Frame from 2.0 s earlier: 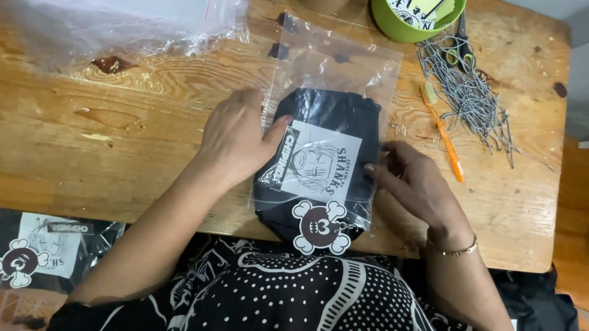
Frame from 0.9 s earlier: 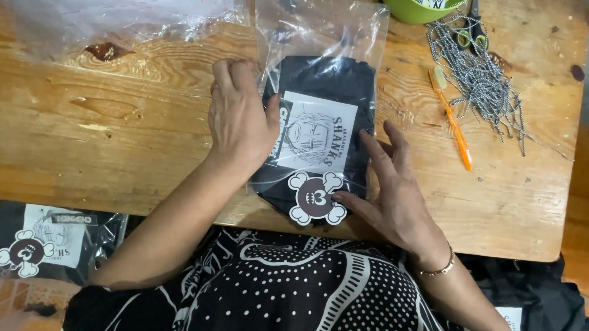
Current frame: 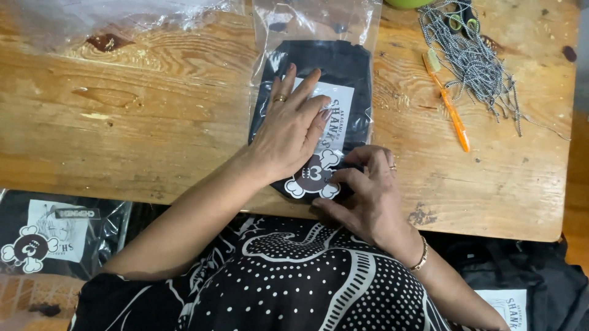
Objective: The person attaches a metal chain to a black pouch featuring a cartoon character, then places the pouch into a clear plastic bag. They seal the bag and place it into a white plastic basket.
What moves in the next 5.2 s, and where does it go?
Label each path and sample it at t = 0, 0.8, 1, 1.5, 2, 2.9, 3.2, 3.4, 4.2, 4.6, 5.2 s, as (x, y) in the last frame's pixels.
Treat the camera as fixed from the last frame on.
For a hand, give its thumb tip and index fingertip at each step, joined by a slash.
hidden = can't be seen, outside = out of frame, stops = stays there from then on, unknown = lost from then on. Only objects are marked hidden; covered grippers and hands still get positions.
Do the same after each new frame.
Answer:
black pouch with cartoon print: (311, 120) (312, 118) (312, 118) (315, 113) (314, 113) (321, 110) (320, 109) (320, 110) (318, 112) (309, 88) (311, 82)
clear plastic zip bag: (314, 85) (313, 85) (314, 84) (315, 82) (314, 82) (316, 81) (314, 80) (314, 81) (306, 71) (304, 67) (304, 66)
skull and crossbones tag: (313, 175) (311, 178) (316, 178) (340, 156) (348, 160) (337, 155) (336, 153) (341, 149) (346, 142) (339, 124) (337, 117)
left hand: (328, 116)/(328, 102) (328, 114)/(324, 104) (329, 115)/(323, 105) (337, 126)/(330, 110) (304, 186)/(314, 133) (326, 158)/(321, 146) (320, 163)/(319, 133) (327, 147)/(322, 119) (323, 163)/(311, 145) (323, 160)/(308, 151) (306, 170)/(300, 149)
right hand: (316, 200)/(333, 181) (326, 211)/(328, 204) (327, 212)/(325, 208) (334, 189)/(337, 195) (353, 185)/(354, 189) (322, 181)/(329, 179) (336, 189)/(327, 178) (344, 180)/(338, 175) (346, 198)/(348, 138) (338, 169)/(347, 133) (362, 155)/(359, 123)

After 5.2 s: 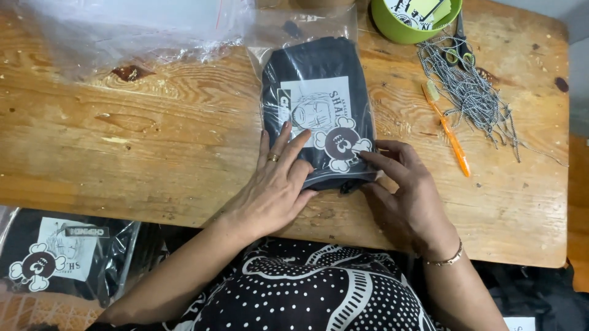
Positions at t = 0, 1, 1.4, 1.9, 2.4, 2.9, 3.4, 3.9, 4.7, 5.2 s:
black pouch with cartoon print: (318, 112) (319, 101) (317, 98) (318, 96) (322, 102) (322, 108) (305, 137) (301, 140) (295, 139) (298, 136)
clear plastic zip bag: (312, 97) (316, 108) (314, 107) (317, 105) (325, 116) (329, 115) (316, 135) stops
skull and crossbones tag: (342, 143) (346, 131) (344, 129) (346, 126) (361, 124) (360, 115) (340, 115) (343, 119) (333, 125) (326, 129)
left hand: (312, 194)/(307, 174) (295, 173)/(293, 177) (292, 168)/(291, 174) (305, 184)/(305, 178) (358, 156)/(350, 141) (347, 121)/(348, 83) (339, 114)/(294, 87) (376, 73)/(355, 67) (388, 107)/(376, 70) (361, 58)/(362, 53)
right hand: (366, 181)/(363, 150) (366, 171)/(366, 162) (359, 176)/(368, 174) (385, 175)/(375, 162) (422, 141)/(403, 125) (413, 117)/(412, 109) (417, 64)/(395, 68) (395, 97)/(397, 103) (397, 98)/(403, 104) (354, 116)/(369, 78)

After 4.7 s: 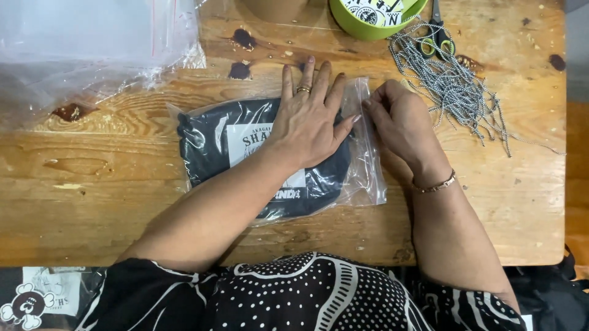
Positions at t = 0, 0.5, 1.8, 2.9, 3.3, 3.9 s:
black pouch with cartoon print: (264, 156) (261, 160) (258, 166) (258, 165) (257, 167) (258, 158)
clear plastic zip bag: (281, 152) (277, 159) (272, 164) (269, 163) (270, 165) (274, 155)
skull and crossbones tag: (299, 142) (290, 150) (288, 141) (294, 139) (293, 141) (290, 126)
left hand: (358, 116)/(344, 73) (314, 74)/(322, 61) (279, 150)/(262, 98) (279, 150)/(261, 99) (304, 156)/(283, 96) (338, 188)/(323, 124)
right hand: (370, 101)/(377, 107) (319, 133)/(331, 89) (277, 172)/(293, 113) (311, 151)/(329, 100) (372, 115)/(376, 107) (361, 135)/(374, 141)

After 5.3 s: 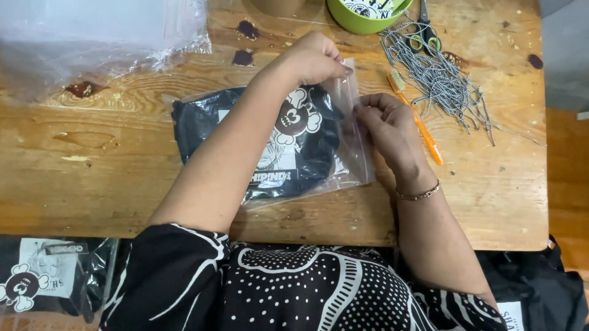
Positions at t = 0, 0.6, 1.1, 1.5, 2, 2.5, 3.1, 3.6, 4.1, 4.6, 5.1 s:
black pouch with cartoon print: (262, 143) (260, 145) (259, 144) (258, 143) (260, 146) (264, 151) (267, 152) (267, 153) (268, 152) (269, 154) (259, 142)
clear plastic zip bag: (273, 138) (273, 140) (270, 138) (271, 137) (272, 140) (277, 147) (279, 147) (280, 149) (281, 148) (281, 150) (271, 132)
skull and crossbones tag: (292, 118) (291, 121) (289, 117) (288, 114) (291, 116) (297, 124) (299, 128) (300, 128) (300, 127) (302, 128) (283, 110)
left hand: (350, 73)/(334, 74) (347, 75)/(341, 71) (344, 86)/(343, 71) (338, 83)/(341, 68) (338, 87)/(340, 73) (353, 98)/(352, 86) (351, 89)/(342, 85) (352, 89)/(347, 87) (353, 80)/(346, 81) (361, 77)/(348, 80) (323, 43)/(321, 50)
right hand: (356, 107)/(354, 107) (346, 107)/(351, 117) (348, 117)/(356, 127) (351, 122)/(367, 145) (353, 121)/(363, 140) (354, 110)/(357, 119) (354, 107)/(356, 114) (353, 98)/(355, 105) (352, 93)/(351, 95) (350, 89)/(355, 99) (349, 110)/(359, 129)

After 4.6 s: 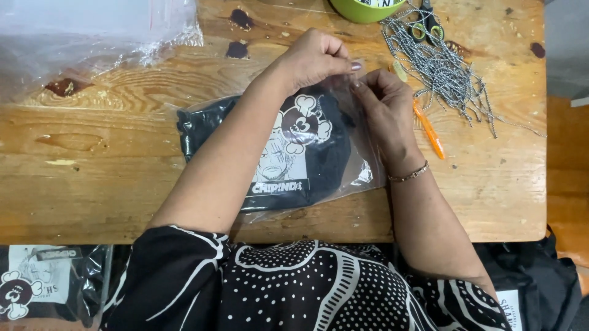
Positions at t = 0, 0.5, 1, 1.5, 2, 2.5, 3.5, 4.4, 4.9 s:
black pouch with cartoon print: (268, 152) (257, 139) (247, 136) (247, 136) (250, 136) (263, 149) (268, 150) (262, 137) (262, 138)
clear plastic zip bag: (281, 147) (269, 128) (260, 124) (260, 124) (264, 124) (276, 143) (281, 145) (276, 128) (274, 129)
skull and crossbones tag: (302, 124) (282, 106) (270, 100) (269, 98) (274, 99) (295, 124) (301, 126) (287, 105) (288, 107)
left hand: (363, 69)/(349, 72) (323, 33)/(321, 40) (306, 23)/(301, 27) (302, 22)/(295, 28) (309, 24)/(304, 35) (346, 68)/(344, 67) (363, 70)/(352, 69) (324, 30)/(315, 37) (328, 28)/(302, 48)
right hand: (352, 82)/(357, 93) (351, 104)/(361, 125) (351, 118)/(367, 135) (358, 126)/(369, 143) (362, 129)/(369, 145) (344, 78)/(346, 90) (353, 81)/(353, 86) (374, 130)/(387, 150) (370, 131)/(385, 151)

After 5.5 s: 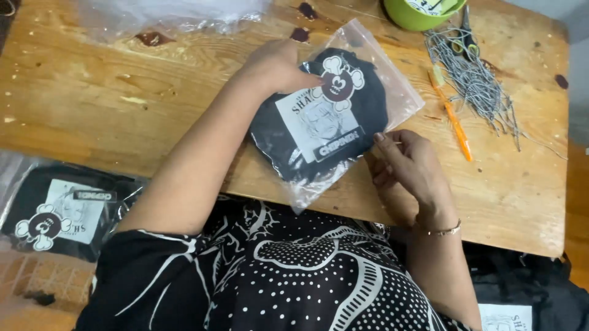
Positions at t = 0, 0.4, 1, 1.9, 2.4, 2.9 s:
black pouch with cartoon print: (318, 117) (296, 94) (237, 104) (71, 223) (86, 167) (84, 181)
clear plastic zip bag: (329, 110) (303, 83) (236, 88) (56, 216) (72, 164) (72, 180)
skull and crossbones tag: (338, 84) (306, 53) (209, 67) (24, 211) (45, 165) (48, 182)
left hand: (327, 83)/(296, 73) (290, 60)/(282, 53) (193, 97)/(173, 73) (14, 228)/outside (36, 182)/(42, 182) (54, 188)/outside
right hand: (376, 135)/(376, 150) (353, 119)/(359, 100) (291, 154)/(289, 112) (161, 211)/(133, 182) (148, 147)/(124, 137) (125, 168)/(126, 149)

